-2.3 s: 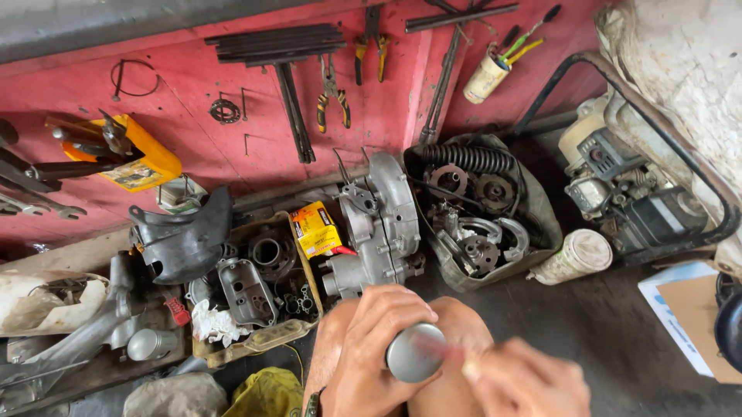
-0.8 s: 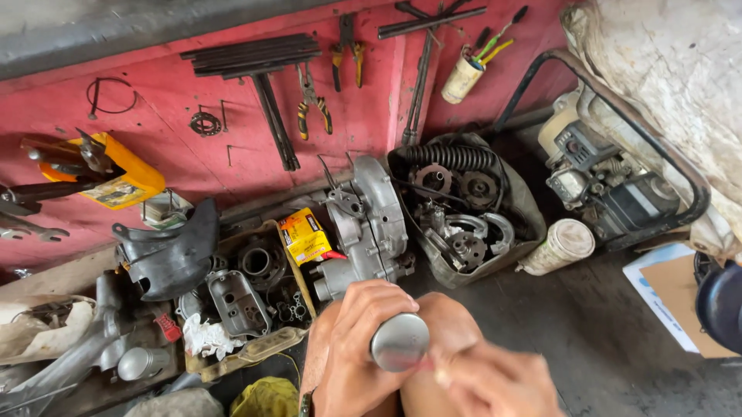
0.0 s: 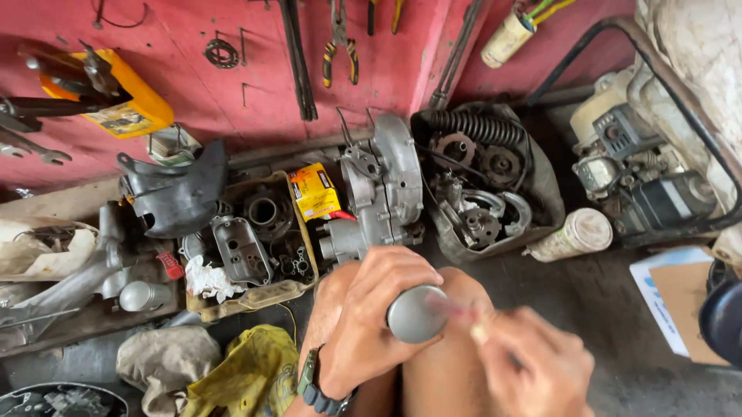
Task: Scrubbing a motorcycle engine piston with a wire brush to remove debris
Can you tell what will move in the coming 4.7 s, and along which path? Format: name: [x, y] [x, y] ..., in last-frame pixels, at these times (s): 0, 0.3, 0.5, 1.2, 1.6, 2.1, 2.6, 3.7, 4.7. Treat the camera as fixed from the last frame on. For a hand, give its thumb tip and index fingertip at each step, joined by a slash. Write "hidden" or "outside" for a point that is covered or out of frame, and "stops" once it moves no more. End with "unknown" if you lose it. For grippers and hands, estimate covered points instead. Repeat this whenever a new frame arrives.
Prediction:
silver engine piston: [416, 314] [416, 314] [418, 316] [416, 314] [416, 311] [414, 315] [414, 313] [421, 322] [444, 333]
red-handled wire brush: [461, 313] [429, 343] [443, 334] [439, 341] [459, 313] [447, 329] [435, 347] [444, 341] [476, 350]
left hand: [445, 303]/[437, 284] [452, 330]/[437, 282] [451, 336]/[438, 284] [446, 344]/[435, 283] [451, 319]/[435, 281] [451, 325]/[435, 285] [444, 343]/[435, 286] [457, 347]/[442, 293] [482, 349]/[463, 297]
right hand: [480, 319]/[475, 317] [455, 333]/[450, 335] [476, 339]/[457, 344] [471, 346]/[444, 342] [473, 321]/[468, 307] [461, 333]/[455, 335] [451, 339]/[440, 333] [471, 341]/[452, 341] [498, 352]/[491, 356]

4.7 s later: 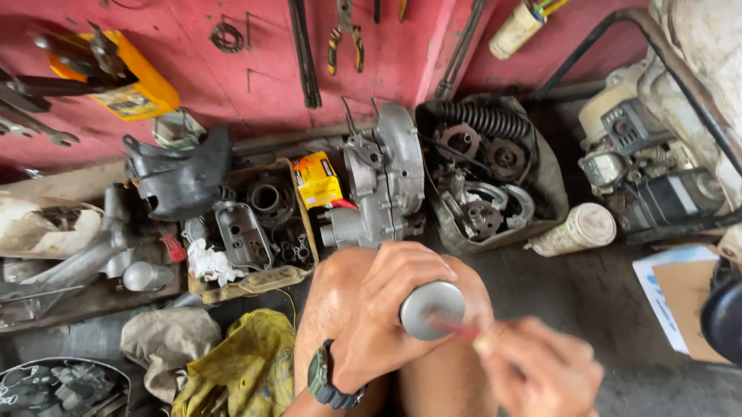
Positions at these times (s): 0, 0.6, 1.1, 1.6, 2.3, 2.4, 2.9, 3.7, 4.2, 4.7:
silver engine piston: [432, 310] [422, 306] [414, 314] [411, 307] [416, 309] [418, 305] [441, 294] [466, 310] [492, 401] [473, 408]
red-handled wire brush: [466, 331] [448, 340] [455, 344] [455, 331] [457, 324] [473, 307] [491, 290] [523, 300] [564, 377] [544, 383]
left hand: [468, 326]/[452, 277] [449, 334]/[442, 275] [443, 320]/[436, 284] [441, 308]/[435, 283] [454, 325]/[437, 282] [462, 316]/[439, 280] [497, 295]/[463, 271] [488, 293]/[488, 282] [507, 404]/[512, 362] [538, 415]/[497, 373]
right hand: [487, 333]/[480, 337] [466, 334]/[458, 327] [460, 318]/[483, 327] [470, 284]/[487, 298] [463, 288]/[477, 296] [489, 262]/[488, 271] [509, 240]/[502, 246] [506, 282]/[506, 298] [553, 371]/[544, 359] [537, 360]/[528, 347]

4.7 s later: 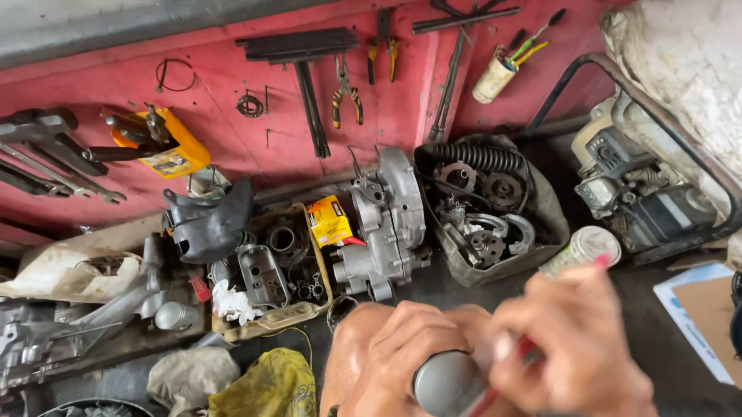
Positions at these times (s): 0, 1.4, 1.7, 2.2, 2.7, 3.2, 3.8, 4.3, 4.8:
silver engine piston: [448, 383] [429, 291] [428, 291] [431, 302] [434, 306] [437, 300] [441, 283] [440, 288] [438, 291]
red-handled wire brush: [514, 365] [474, 288] [472, 295] [464, 298] [465, 293] [483, 287] [486, 291] [484, 291] [486, 297]
left hand: [500, 383]/[468, 355] [467, 288]/[444, 273] [466, 287]/[445, 273] [466, 297]/[453, 276] [467, 306]/[456, 276] [481, 287]/[456, 278] [486, 265]/[460, 266] [487, 279]/[460, 270] [487, 277]/[459, 271]
right hand: [501, 341]/[502, 338] [454, 270]/[480, 282] [459, 266]/[486, 284] [454, 262]/[482, 278] [451, 265]/[479, 274] [485, 243]/[510, 262] [479, 259]/[501, 274] [471, 261]/[501, 273] [481, 264]/[502, 279]

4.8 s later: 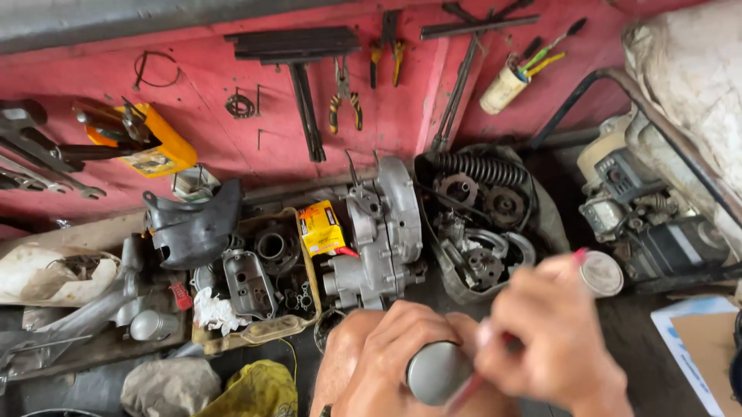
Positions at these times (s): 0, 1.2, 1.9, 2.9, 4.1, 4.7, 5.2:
silver engine piston: [437, 372] [439, 374] [442, 374] [433, 373] [421, 350] [419, 342] [419, 345]
red-handled wire brush: [489, 363] [499, 342] [497, 348] [481, 358] [455, 348] [465, 323] [467, 328]
left hand: [496, 363]/[462, 346] [485, 379]/[463, 347] [493, 368]/[470, 347] [481, 372]/[460, 351] [460, 367]/[442, 326] [454, 345]/[437, 321] [459, 348]/[437, 322]
right hand: [485, 323]/[509, 341] [502, 292]/[531, 314] [496, 306]/[516, 319] [479, 314]/[501, 332] [449, 306]/[476, 324] [468, 282]/[485, 295] [469, 286]/[488, 302]

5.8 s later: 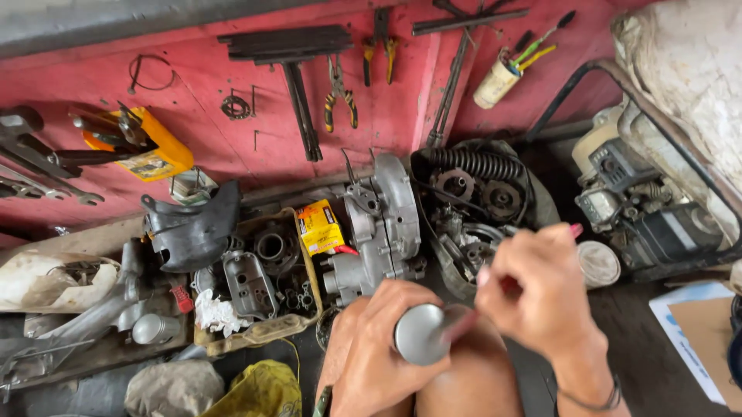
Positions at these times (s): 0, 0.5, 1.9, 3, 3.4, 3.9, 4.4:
silver engine piston: [422, 334] [417, 339] [408, 337] [414, 340] [413, 344] stops
red-handled wire brush: [478, 310] [477, 309] [456, 338] [474, 309] [455, 349] [452, 347] [441, 345]
right hand: [481, 269]/[503, 285] [482, 264]/[507, 281] [445, 301]/[475, 318] [480, 264]/[506, 285] [445, 311]/[477, 328] [444, 305]/[478, 324] [429, 303]/[462, 320]

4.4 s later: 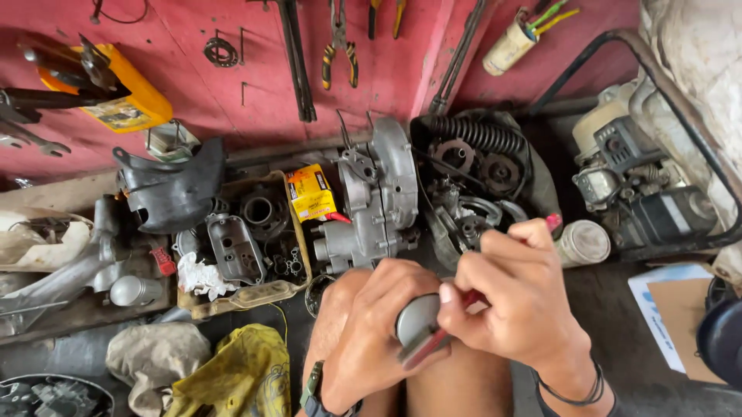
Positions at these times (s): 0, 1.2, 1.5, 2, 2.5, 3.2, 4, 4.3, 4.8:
silver engine piston: [422, 322] [431, 333] [424, 327] [428, 327] [434, 326] [430, 329] [427, 328] [438, 328] [437, 327]
red-handled wire brush: [452, 323] [452, 325] [446, 333] [454, 332] [460, 320] [457, 337] [453, 336] [475, 305] [484, 307]
left hand: [462, 337]/[441, 296] [472, 361]/[450, 302] [468, 345]/[454, 302] [470, 343]/[453, 301] [475, 343]/[457, 298] [477, 344]/[460, 305] [475, 350]/[456, 301] [465, 332]/[455, 303] [468, 336]/[458, 298]
right hand: [443, 278]/[476, 298] [450, 281]/[480, 298] [439, 290]/[473, 305] [446, 289]/[478, 307] [457, 279]/[487, 298] [450, 293]/[483, 312] [454, 282]/[486, 299] [484, 256]/[505, 274] [487, 262]/[510, 278]

